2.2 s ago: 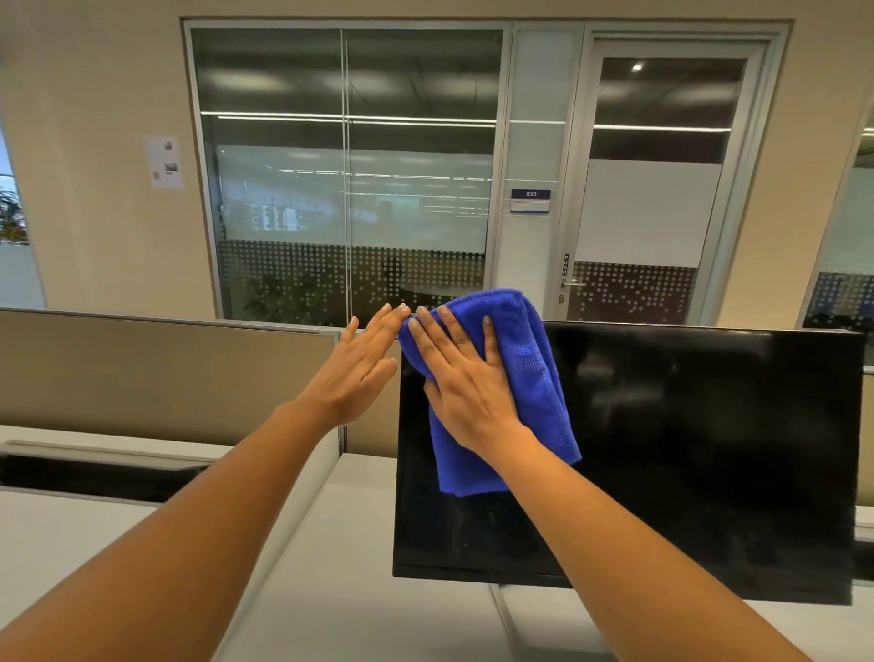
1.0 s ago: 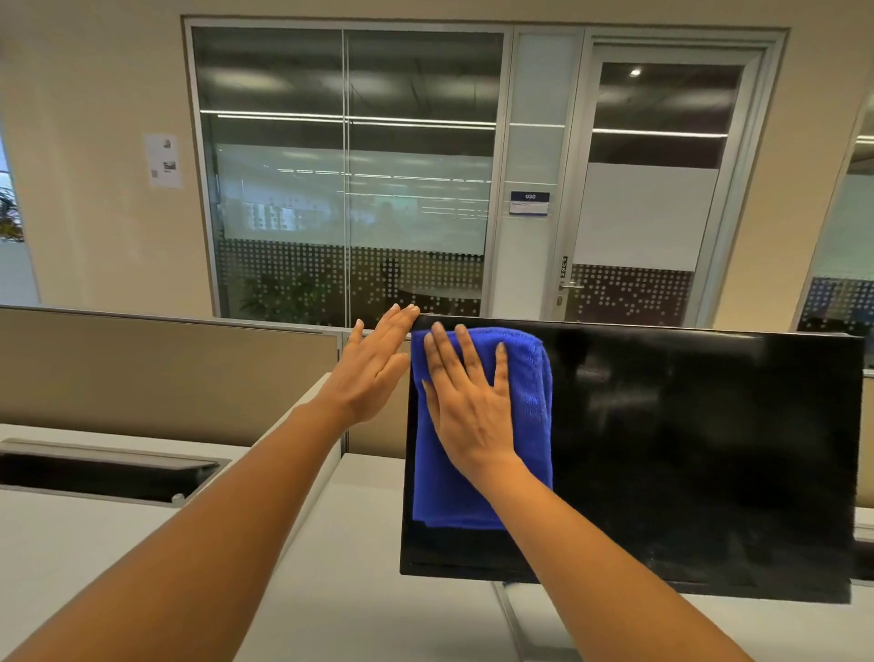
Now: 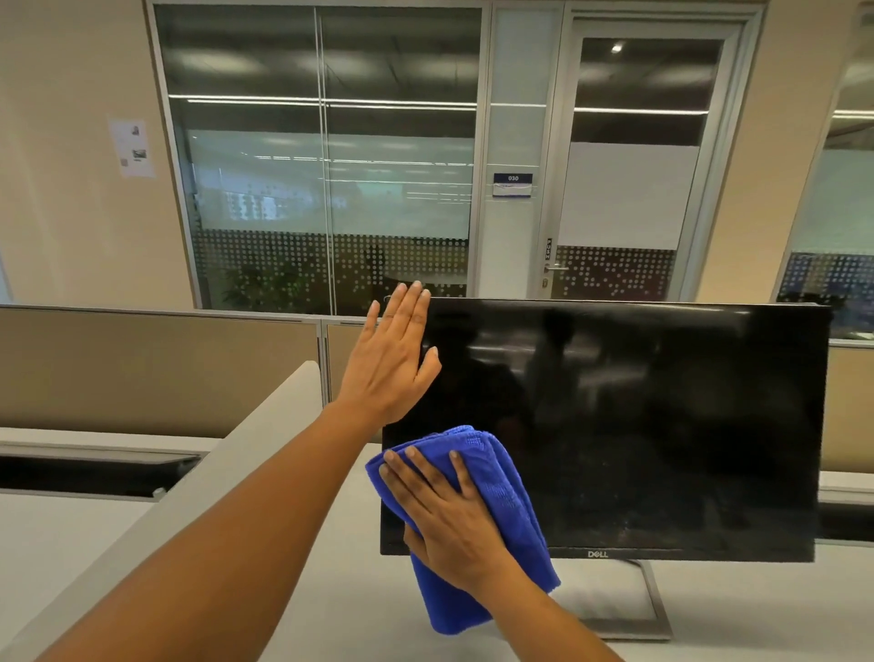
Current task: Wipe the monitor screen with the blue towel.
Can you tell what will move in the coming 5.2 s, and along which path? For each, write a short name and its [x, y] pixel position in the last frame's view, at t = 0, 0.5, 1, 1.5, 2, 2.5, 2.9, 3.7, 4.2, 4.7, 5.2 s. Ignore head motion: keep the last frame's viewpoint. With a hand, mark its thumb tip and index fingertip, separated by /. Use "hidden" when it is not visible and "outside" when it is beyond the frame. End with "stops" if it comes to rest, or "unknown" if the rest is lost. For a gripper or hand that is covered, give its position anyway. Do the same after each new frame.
blue towel: [467, 521] [594, 493] [569, 477] [581, 498] [738, 491] [683, 501] [725, 501] [750, 549] [714, 543] [753, 570] [613, 540]
left hand: [434, 344]/[423, 284] [434, 346]/[423, 287] [440, 348]/[424, 289] [492, 342]/[466, 285] [600, 338]/[574, 286] [595, 345]/[574, 288] [600, 352]/[574, 290] [603, 353]/[575, 290] [603, 354]/[575, 291] [602, 354]/[576, 291] [596, 348]/[576, 290]
right hand: [409, 519]/[395, 458] [540, 457]/[553, 399] [513, 441]/[532, 386] [524, 491]/[508, 431] [684, 453]/[698, 402] [619, 465]/[632, 411] [665, 462]/[680, 412] [717, 487]/[751, 472] [649, 504]/[669, 449] [747, 508]/[801, 503] [557, 502]/[591, 454]

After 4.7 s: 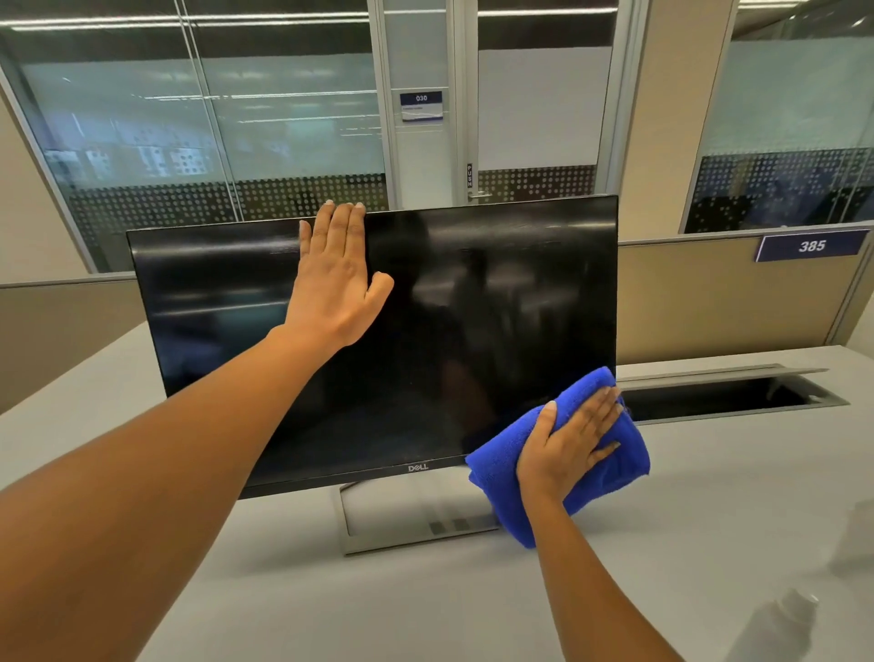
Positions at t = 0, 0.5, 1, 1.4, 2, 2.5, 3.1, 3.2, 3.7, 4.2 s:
blue towel: [560, 457] [422, 452] [430, 458] [394, 461] [276, 461] [326, 479] [294, 485] [295, 485] [422, 480] [496, 500]
left hand: [380, 270]/[355, 203] [377, 264]/[354, 202] [267, 286]/[240, 213] [192, 287]/[173, 216] [198, 290]/[169, 218] [200, 291]/[169, 219] [203, 288]/[167, 218] [204, 290]/[169, 218] [206, 287]/[170, 216] [285, 264]/[256, 205]
right hand: [556, 403]/[605, 390] [371, 426]/[403, 374] [383, 438]/[392, 381] [343, 446]/[341, 389] [215, 473]/[177, 428] [293, 499]/[233, 476] [243, 510]/[188, 486] [243, 511]/[188, 485] [394, 492]/[339, 461] [440, 523]/[420, 459]

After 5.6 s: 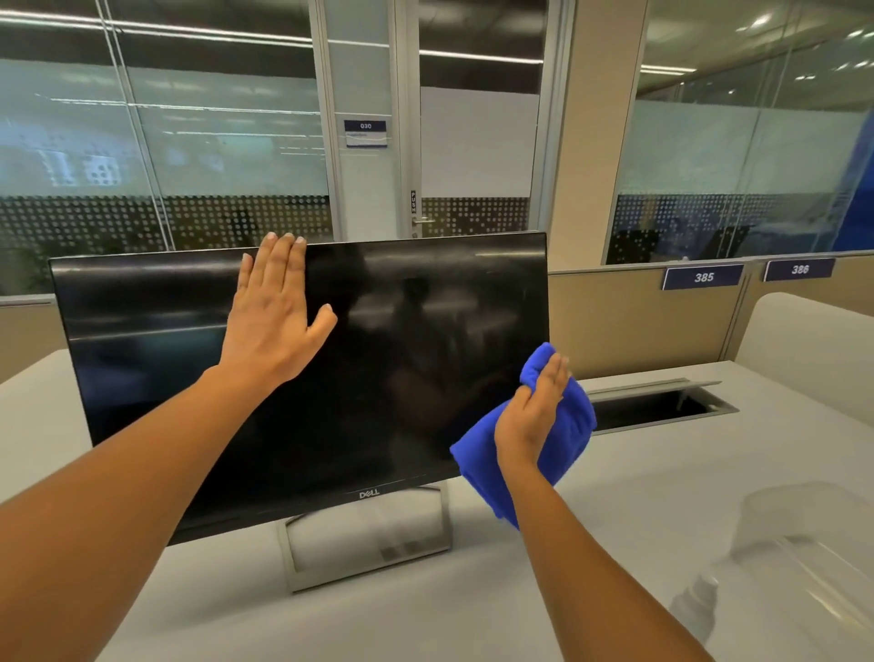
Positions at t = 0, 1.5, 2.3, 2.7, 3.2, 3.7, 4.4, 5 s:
blue towel: [527, 434] [380, 321] [261, 455] [347, 304] [506, 389] [398, 454] [328, 603] outside
left hand: [328, 298]/[295, 234] [66, 291]/[67, 243] [78, 295]/[64, 240] [99, 293]/[70, 244] [117, 299]/[68, 245] [158, 344]/[102, 283] [327, 514]/[347, 505] [433, 580]/[380, 540]
right hand: [530, 383]/[560, 357] [308, 293]/[365, 234] [225, 492]/[158, 467] [301, 311]/[262, 261] [491, 347]/[528, 323] [356, 445]/[360, 386] [313, 528]/[326, 463] [447, 592]/[456, 529]

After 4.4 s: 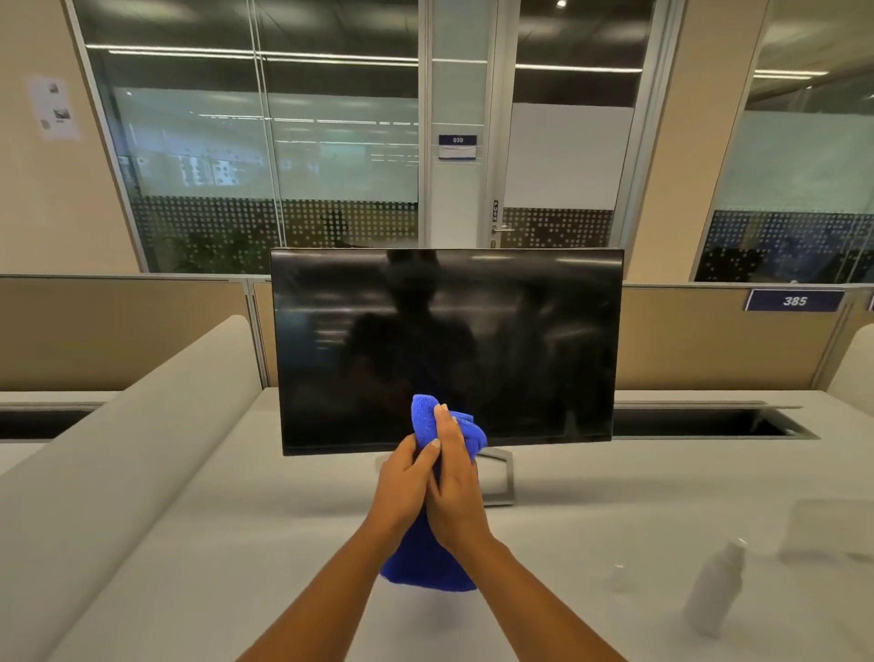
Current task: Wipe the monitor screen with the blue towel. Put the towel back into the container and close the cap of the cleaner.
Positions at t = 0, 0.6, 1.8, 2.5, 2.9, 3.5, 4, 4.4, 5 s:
blue towel: [432, 498] [518, 559] outside outside outside outside stops
white spray bottle: [716, 590] [716, 590] [716, 590] [716, 590] [716, 590] [716, 590] [706, 588] [703, 584] [698, 567]
small clear bottle cap: [617, 577] [617, 577] [617, 577] [617, 577] [617, 577] [617, 577] [619, 571] [620, 566] [660, 527]
left hand: [434, 440]/[447, 438] [507, 496]/[469, 466] outside outside outside/[864, 596] [793, 482]/[772, 460] [627, 593]/[612, 551] [626, 561]/[615, 556] [660, 520]/[651, 515]
right hand: [422, 449]/[433, 407] [515, 511]/[525, 472] outside outside outside/[870, 575] [800, 544]/[783, 505] [693, 586]/[689, 561] [695, 595]/[690, 564] [686, 568]/[692, 552]

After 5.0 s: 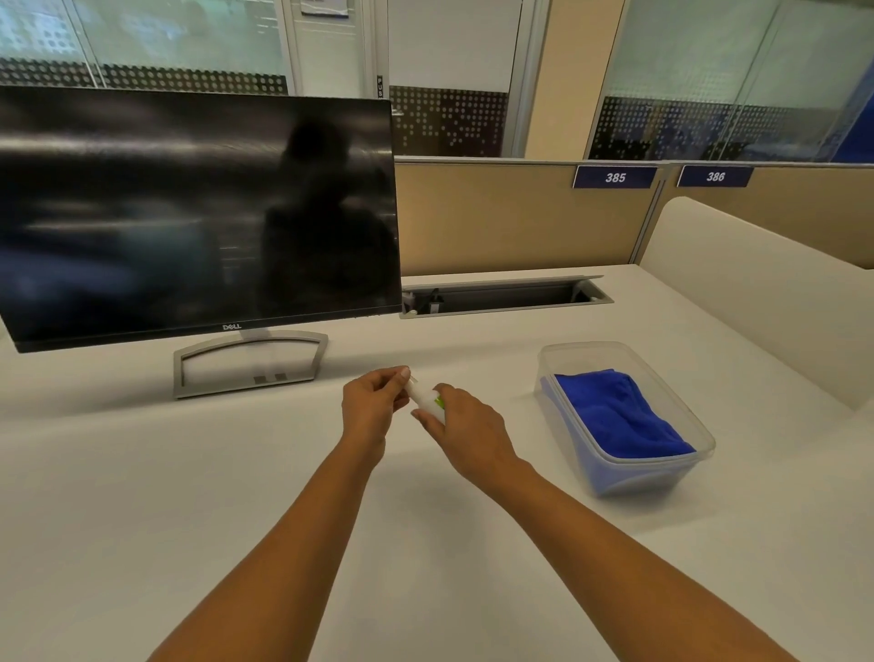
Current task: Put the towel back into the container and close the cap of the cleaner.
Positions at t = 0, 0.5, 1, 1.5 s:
white spray bottle: [432, 404] [449, 413] [594, 320] [564, 368]
small clear bottle cap: [407, 377] [419, 360] [631, 285] [562, 332]
left hand: [403, 370]/[404, 368] [414, 348]/[415, 342] [451, 403]/[434, 386] [453, 441]/[434, 412]
right hand: [412, 405]/[432, 394] [426, 372]/[428, 385] [581, 307]/[605, 295] [551, 357]/[559, 347]

